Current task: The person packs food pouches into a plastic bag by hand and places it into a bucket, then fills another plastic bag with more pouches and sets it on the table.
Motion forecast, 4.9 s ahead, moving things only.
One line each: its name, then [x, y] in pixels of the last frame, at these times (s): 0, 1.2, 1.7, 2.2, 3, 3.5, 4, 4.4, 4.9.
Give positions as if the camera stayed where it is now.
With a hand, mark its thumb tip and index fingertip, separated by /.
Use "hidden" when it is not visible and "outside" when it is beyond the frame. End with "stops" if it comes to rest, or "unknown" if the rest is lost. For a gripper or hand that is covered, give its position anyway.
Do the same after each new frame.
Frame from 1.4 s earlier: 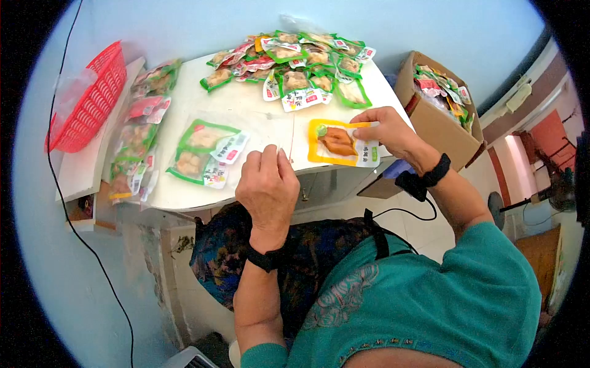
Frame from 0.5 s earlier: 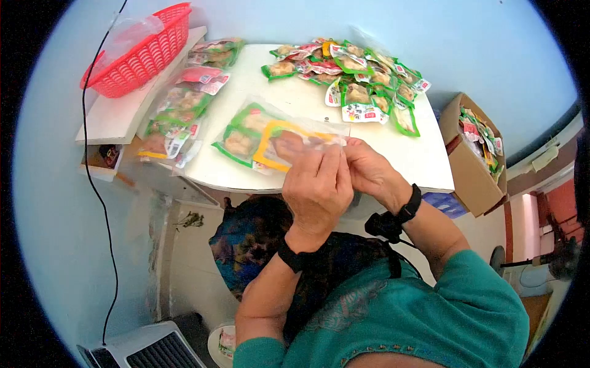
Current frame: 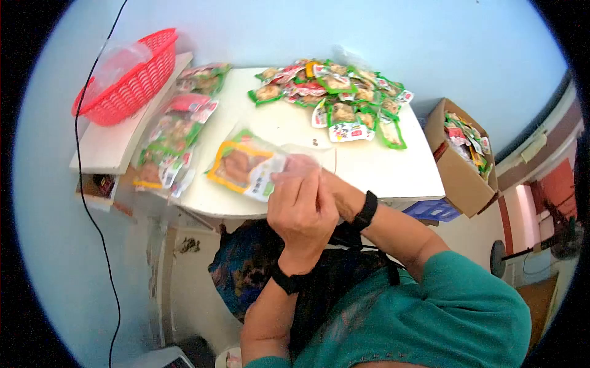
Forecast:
yellow food pouch: [247, 170] [245, 169] [245, 169] [245, 169] [245, 169] [245, 169] [261, 175] [293, 187] [308, 193]
red food pouch: [307, 89] [307, 89] [307, 89] [303, 91] [371, 134] [393, 183] [388, 198] [371, 203] [331, 172]
clear zip bag with pouches: [265, 167] [265, 165] [264, 164] [266, 164] [274, 167] [300, 169] [313, 176] [340, 188] [347, 189]
left hand: [317, 180]/[314, 169] [316, 176]/[316, 171] [308, 177]/[308, 172] [311, 176]/[310, 173] [311, 175]/[312, 171] [322, 186]/[323, 179] [339, 184]/[339, 176] [373, 195]/[372, 186] [381, 200]/[379, 192]
right hand: [277, 174]/[271, 178] [342, 108]/[342, 108] [325, 96]/[323, 96] [328, 95]/[330, 91] [394, 130]/[406, 131] [413, 189]/[420, 159] [404, 207]/[393, 193] [389, 204]/[372, 197] [348, 178]/[337, 163]

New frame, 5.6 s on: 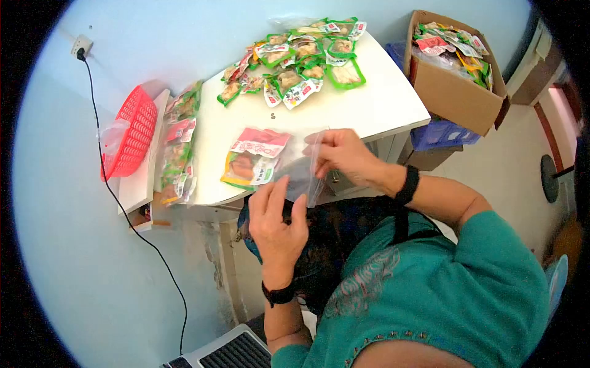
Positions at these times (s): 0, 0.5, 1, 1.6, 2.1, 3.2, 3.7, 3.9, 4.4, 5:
red food pouch: [261, 143] [263, 143] [264, 136] [395, 163] hidden hidden hidden hidden hidden hidden
clear zip bag with pouches: [274, 163] [276, 162] [280, 143] [362, 180] [405, 176] [460, 173] [459, 164] [420, 180] [365, 205] [337, 222]
left hand: [301, 198]/[286, 178] [304, 201]/[302, 169] [258, 170]/[257, 144] [250, 192]/[267, 181] [357, 149]/[347, 141] [402, 147]/[405, 143] [385, 139]/[382, 133] [329, 157]/[326, 154] [335, 192]/[332, 186] [325, 218]/[320, 210]
right hand: [309, 150]/[304, 152] [339, 143]/[319, 130] [309, 116]/[307, 110] [386, 94]/[377, 104] [401, 120]/[397, 119] [476, 125]/[468, 128] [477, 109]/[470, 114] [444, 128]/[440, 134] [366, 171]/[366, 173] [343, 197]/[346, 198]

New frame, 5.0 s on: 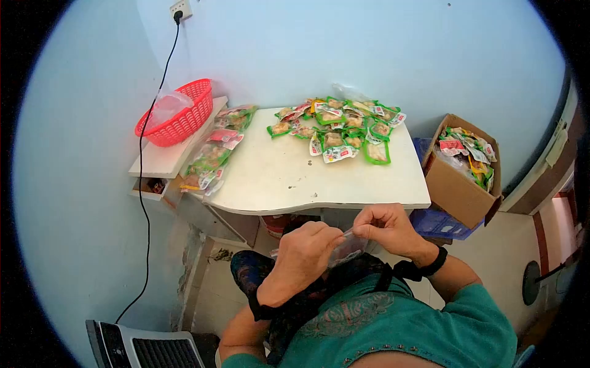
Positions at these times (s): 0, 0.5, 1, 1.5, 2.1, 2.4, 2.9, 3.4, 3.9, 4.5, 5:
clear zip bag with pouches: [346, 247] [350, 246] [336, 240] [343, 257] [339, 264] [327, 250] [309, 212] [296, 204] [221, 155] [205, 155] [207, 152]
left hand: [339, 240]/[338, 234] [340, 243]/[338, 240] [328, 220]/[325, 218] [338, 240]/[336, 238] [339, 251]/[337, 250] [301, 235]/[321, 240] [290, 227]/[296, 217] [287, 217]/[288, 207] [207, 169]/[212, 165] [196, 166]/[196, 164] [220, 161]/[205, 146]
right hand: [356, 230]/[357, 233] [352, 257]/[336, 222] [346, 259]/[338, 255] [359, 270]/[349, 261] [356, 256]/[348, 246] [344, 239]/[339, 237] [320, 192]/[316, 195] [315, 176]/[309, 185] [336, 178]/[331, 174] [339, 185]/[334, 181] [338, 187]/[334, 184]

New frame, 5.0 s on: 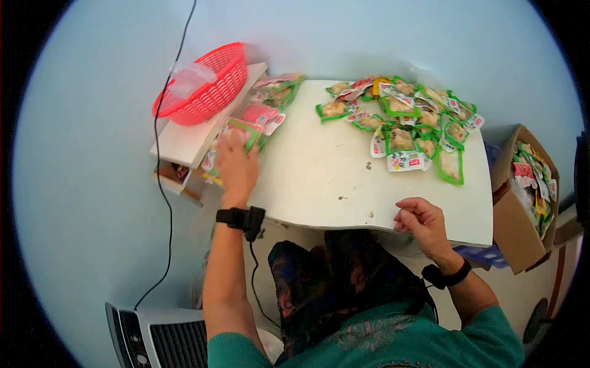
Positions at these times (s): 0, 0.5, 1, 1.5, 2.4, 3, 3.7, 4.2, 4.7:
green-edged food pouch: [333, 109] [333, 109] [333, 109] [335, 110] hidden hidden [360, 125] stops
left hand: [253, 152]/[233, 132] [249, 149]/[232, 134] [307, 124]/[287, 105] [348, 86]/[338, 82] [377, 98]/[366, 95] [392, 66]/[378, 49] [337, 230]/[327, 206] stops
right hand: [402, 213]/[397, 206] [403, 214]/[397, 207] [483, 205]/[489, 195] [469, 209]/[480, 203] [466, 208]/[472, 209] [467, 207]/[471, 208] [469, 207]/[474, 203] [480, 203]/[480, 195] [446, 84]/[446, 69]

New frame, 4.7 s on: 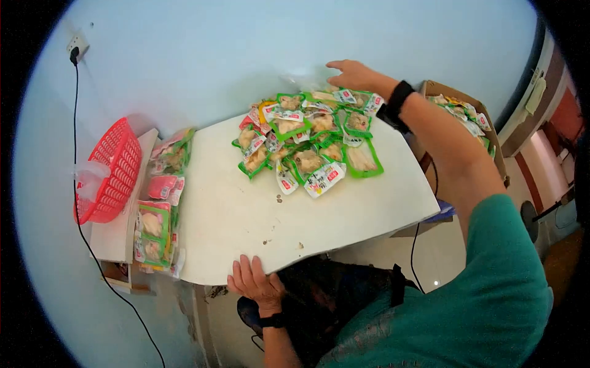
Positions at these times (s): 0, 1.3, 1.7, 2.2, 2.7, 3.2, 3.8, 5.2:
empty clear zip bag: [310, 82] [294, 243] [294, 264] [182, 165] hidden hidden [363, 255] [388, 283]
left hand: [272, 272]/[254, 258] [312, 274]/[276, 255] [271, 275]/[266, 249] [185, 179]/[180, 173] [221, 140]/[219, 137] [224, 128]/[224, 136] [331, 227]/[333, 231] [328, 276]/[332, 272]
right hand: [330, 80]/[327, 65] [293, 236]/[296, 239] [315, 250]/[302, 243] [407, 204]/[406, 177] [403, 205]/[406, 179] [404, 204]/[406, 179] [405, 203]/[413, 193] [426, 260]/[416, 260]

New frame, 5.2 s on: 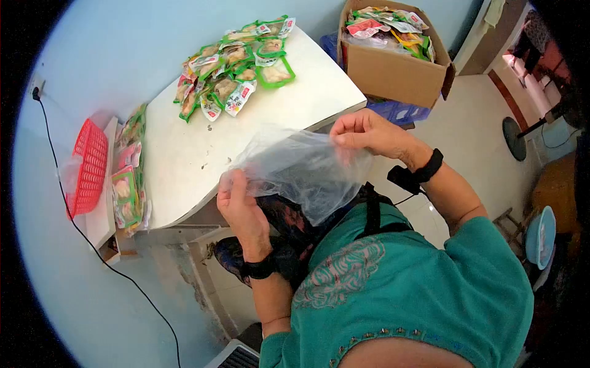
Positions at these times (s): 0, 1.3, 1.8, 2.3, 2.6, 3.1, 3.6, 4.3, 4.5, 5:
empty clear zip bag: [300, 170] [312, 151] [312, 161] [322, 166] [336, 176] [292, 169] [285, 165] [209, 132] [203, 130] [230, 152]
left hand: [235, 170]/[240, 168] [246, 168]/[258, 169] [248, 168]/[261, 173] [269, 177]/[260, 175] [303, 174]/[298, 168] [233, 170]/[235, 173] [214, 171]/[221, 175] [146, 149]/[147, 148] [148, 163]/[139, 161] [241, 150]/[225, 137]
right hand: [338, 139]/[332, 145] [333, 115]/[327, 121] [331, 112]/[325, 124] [321, 135]/[325, 141] [314, 170]/[312, 164] [350, 172]/[346, 157] [350, 124]/[340, 122] [240, 80]/[246, 87] [230, 89]/[238, 89] [256, 114]/[252, 102]

